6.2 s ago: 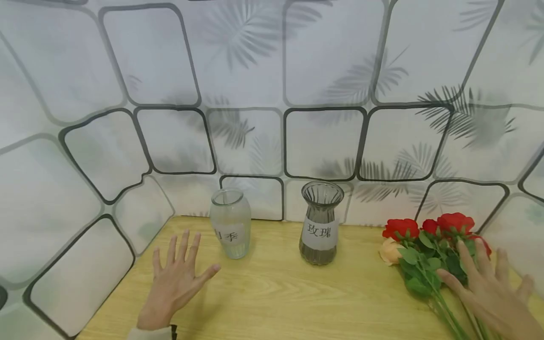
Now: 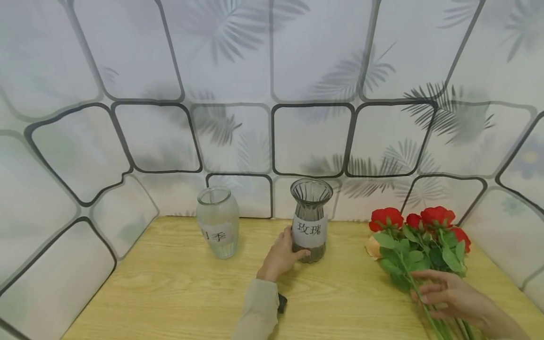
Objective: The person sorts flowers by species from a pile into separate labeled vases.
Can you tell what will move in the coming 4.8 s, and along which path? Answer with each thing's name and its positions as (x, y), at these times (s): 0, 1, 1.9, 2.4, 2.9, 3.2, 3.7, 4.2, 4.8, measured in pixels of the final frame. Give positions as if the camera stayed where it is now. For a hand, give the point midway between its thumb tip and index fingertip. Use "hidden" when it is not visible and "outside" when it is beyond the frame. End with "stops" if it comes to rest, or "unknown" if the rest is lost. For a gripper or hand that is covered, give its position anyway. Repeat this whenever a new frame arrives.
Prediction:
red rose with shorter stem: (391, 231) (423, 205) (439, 202) (455, 195) (464, 197) (468, 196) (468, 200) stops
right hand: (416, 283) (416, 260) (416, 244) (416, 237) (413, 231) (407, 223) (400, 219) (393, 212) (388, 203)

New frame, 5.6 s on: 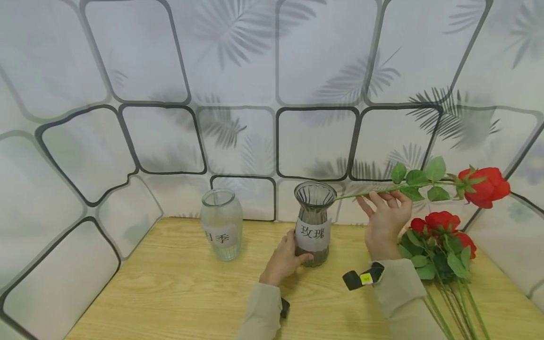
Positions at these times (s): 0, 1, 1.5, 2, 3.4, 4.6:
red rose with shorter stem: (467, 184) (425, 144) (390, 133) (348, 172) (339, 182) (339, 182)
right hand: (386, 191) (346, 186) (334, 189) (328, 193) (374, 218) (420, 241)

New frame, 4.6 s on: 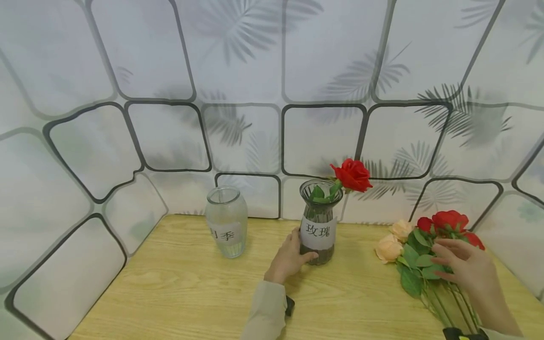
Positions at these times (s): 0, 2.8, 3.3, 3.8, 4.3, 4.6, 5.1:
red rose with longer stem: (450, 225) (452, 227) (452, 227) (476, 218) (485, 210) (496, 211) (509, 205)
right hand: (427, 241) (465, 289) (467, 285) (469, 271) (468, 261) (466, 257) (456, 247)

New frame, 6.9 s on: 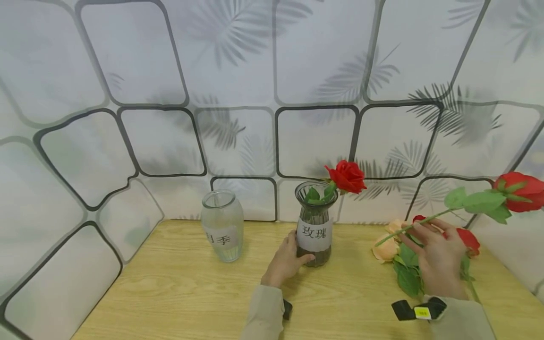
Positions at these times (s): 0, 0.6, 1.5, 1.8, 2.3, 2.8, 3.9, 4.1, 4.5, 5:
red rose with longer stem: (505, 195) (501, 202) (490, 198) (489, 200) (482, 183) (429, 139) (393, 144) (386, 146) (358, 147) (353, 153)
right hand: (417, 217) (408, 216) (396, 203) (389, 198) (374, 190) (345, 186) (334, 179) (346, 173) (342, 175) (345, 182)

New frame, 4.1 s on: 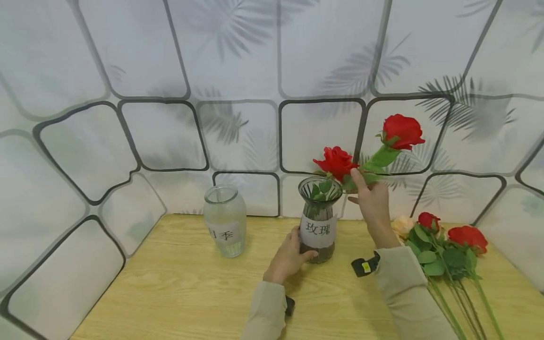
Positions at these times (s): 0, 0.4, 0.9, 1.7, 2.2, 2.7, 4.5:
red rose with longer stem: (394, 142) (364, 142) (359, 148) stops
right hand: (352, 170) (347, 171) (350, 178) (386, 202) (404, 210) (420, 215) (472, 263)

